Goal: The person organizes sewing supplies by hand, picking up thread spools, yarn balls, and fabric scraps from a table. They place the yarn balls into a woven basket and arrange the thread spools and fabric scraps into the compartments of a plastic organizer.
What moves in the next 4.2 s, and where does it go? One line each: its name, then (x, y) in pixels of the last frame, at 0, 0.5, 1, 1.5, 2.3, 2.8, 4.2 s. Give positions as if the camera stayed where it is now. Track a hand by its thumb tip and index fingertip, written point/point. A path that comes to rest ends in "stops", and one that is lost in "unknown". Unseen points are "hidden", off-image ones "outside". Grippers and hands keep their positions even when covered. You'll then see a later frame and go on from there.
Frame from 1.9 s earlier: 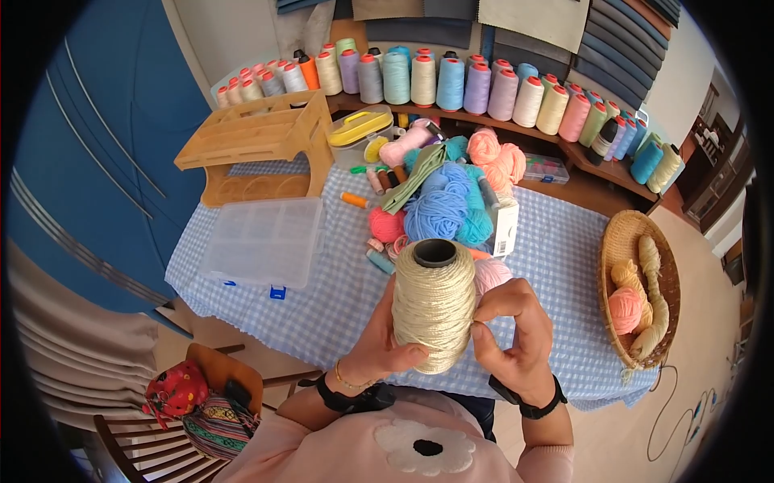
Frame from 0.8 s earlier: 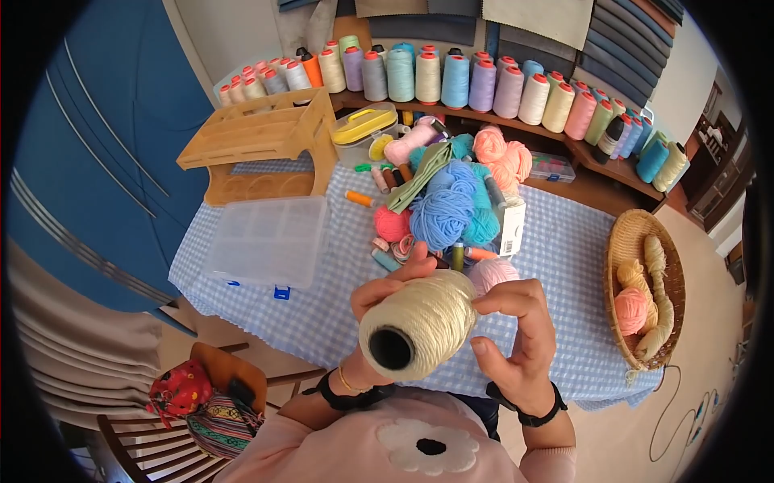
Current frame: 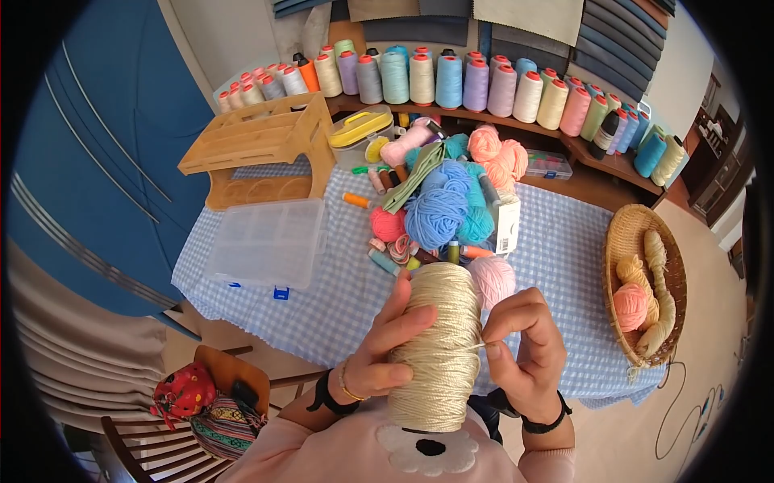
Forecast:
large cone of cream cord: (435, 347) (436, 351) (433, 347) (431, 342) (429, 334) (423, 334) (421, 301)
left hand: (428, 386)/(414, 368) (411, 389)/(433, 349) (411, 388)/(429, 347) (415, 375)/(407, 368) (446, 368)/(399, 341) (442, 362)/(388, 335) (443, 355)/(406, 268)
right hand: (477, 346)/(487, 333) (484, 359)/(486, 350) (470, 360)/(481, 348) (471, 350)/(485, 342) (474, 341)/(500, 323) (466, 344)/(474, 327) (479, 338)/(491, 328)

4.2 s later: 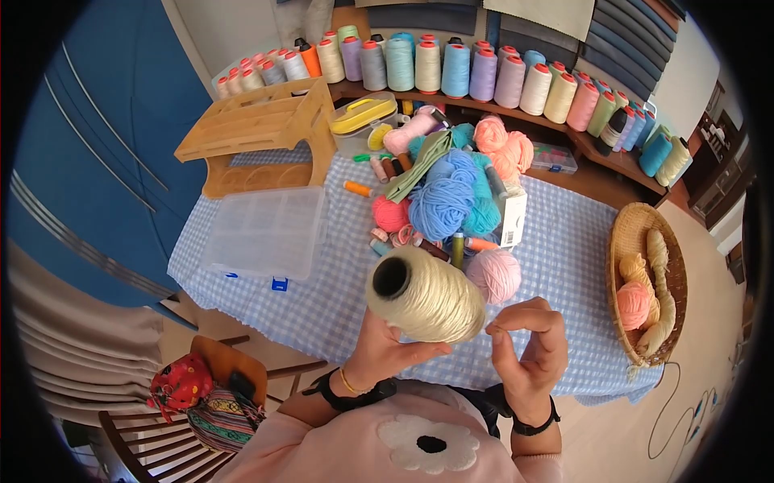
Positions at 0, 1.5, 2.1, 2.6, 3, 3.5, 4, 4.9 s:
large cone of cream cord: (427, 296) (453, 287) (471, 306) (468, 296) (450, 278) (435, 272) (449, 277) (453, 282)
left hand: (449, 352)/(411, 261) (463, 340)/(431, 238) (474, 323)/(462, 243) (475, 312)/(468, 241) (448, 289)/(437, 220) (430, 280)/(418, 216) (460, 311)/(434, 229) (466, 316)/(438, 233)
right hand: (487, 335)/(501, 326) (494, 303)/(504, 295) (493, 318)/(506, 312) (484, 317)/(495, 308) (489, 320)/(527, 235) (507, 330)/(508, 311) (481, 330)/(480, 307) (475, 319)/(480, 301)

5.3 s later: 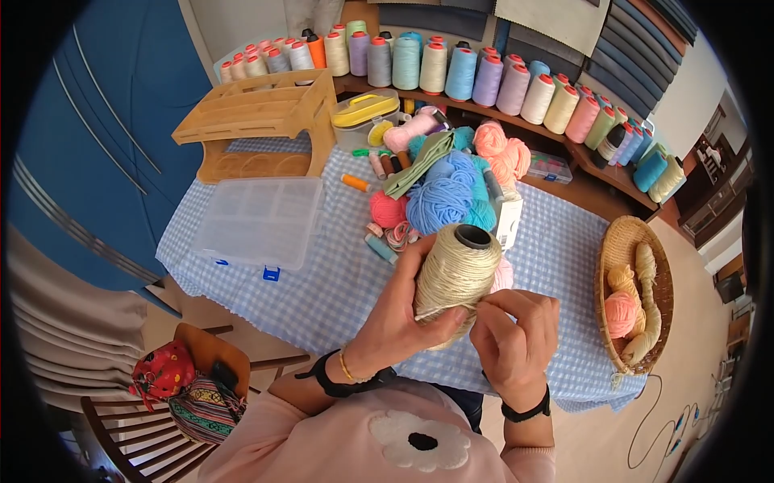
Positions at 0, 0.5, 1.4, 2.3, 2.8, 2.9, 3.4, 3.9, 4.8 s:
large cone of cream cord: (456, 283) (454, 288) (452, 292) (451, 297) (450, 297) (451, 297) (441, 285) (427, 292) (436, 292)
left hand: (465, 313)/(443, 232) (463, 315)/(445, 239) (459, 311)/(443, 242) (462, 316)/(441, 246) (460, 316)/(441, 248) (458, 314)/(442, 250) (446, 322)/(417, 241) (438, 350)/(410, 233) (440, 343)/(431, 258)
right hand: (477, 311)/(482, 303) (477, 315)/(497, 307) (469, 324)/(474, 307) (468, 318)/(477, 311) (465, 319)/(474, 310) (464, 319)/(473, 310) (465, 349)/(464, 336) (449, 364)/(453, 355) (467, 355)/(480, 353)

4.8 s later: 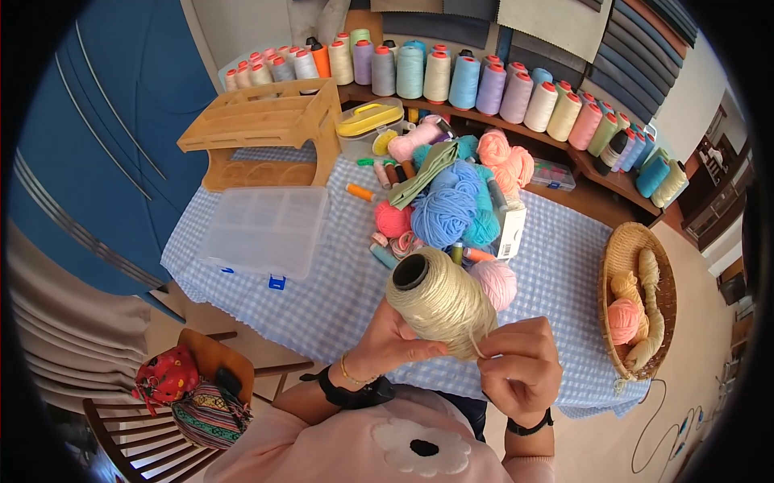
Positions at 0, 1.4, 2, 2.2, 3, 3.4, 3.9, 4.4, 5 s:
large cone of cream cord: (440, 302) (437, 315) (446, 324) (450, 327) (444, 319) (448, 319) (452, 318) (451, 311) (443, 300)
left hand: (444, 352)/(435, 268) (425, 339)/(435, 273) (422, 329)/(451, 284) (432, 338)/(454, 284) (448, 341)/(437, 272) (459, 350)/(442, 275) (463, 350)/(444, 276) (462, 344)/(439, 270) (457, 331)/(436, 259)
right hand: (470, 364)/(483, 362) (507, 348)/(523, 334) (462, 362)/(465, 350) (471, 345)/(484, 333) (469, 333)/(477, 319) (478, 330)/(486, 321) (484, 326)/(490, 315) (488, 320)/(492, 311) (471, 334)/(478, 316)

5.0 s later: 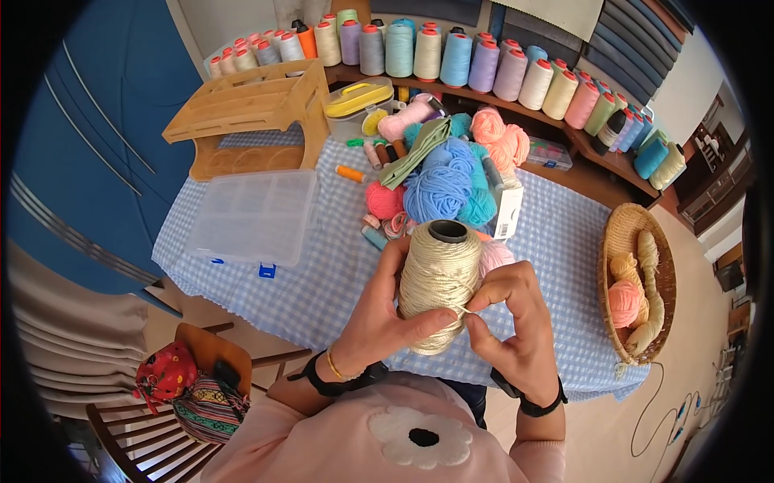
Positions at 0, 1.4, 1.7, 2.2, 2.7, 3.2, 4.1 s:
right hand: (470, 320)/(477, 300) (474, 306)/(479, 296) (476, 310)/(479, 297) (482, 314)/(483, 303) (474, 307)/(483, 296) (464, 312)/(471, 294) (482, 313)/(495, 306)

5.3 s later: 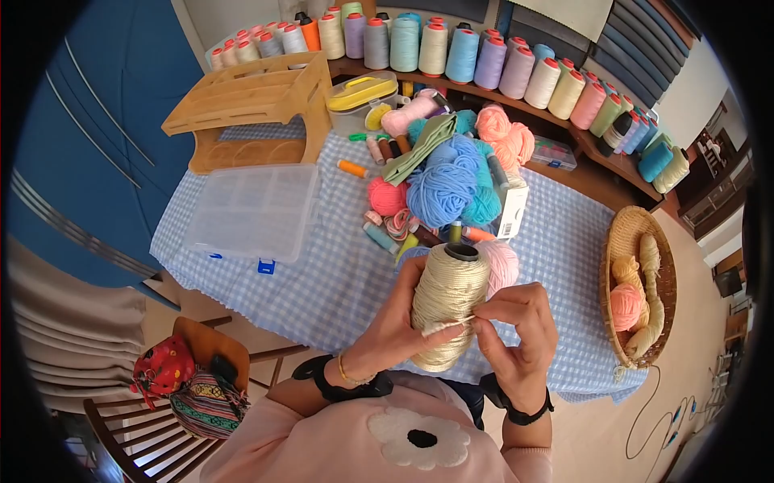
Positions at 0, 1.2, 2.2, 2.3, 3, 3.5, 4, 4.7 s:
large cone of cream cord: (449, 304) (448, 297) (450, 297) (449, 298) (445, 293) (444, 293) (446, 295) (444, 347)
left hand: (460, 329)/(441, 257) (458, 325)/(425, 244) (461, 323)/(433, 244) (462, 323)/(434, 245) (458, 316)/(430, 243) (458, 316)/(426, 241) (459, 322)/(428, 246) (459, 376)/(424, 287)
right hand: (472, 324)/(483, 306) (478, 309)/(488, 297) (480, 316)/(493, 312) (479, 317)/(491, 314) (478, 316)/(481, 301) (473, 315)/(482, 303) (479, 315)/(489, 307) (480, 363)/(489, 360)

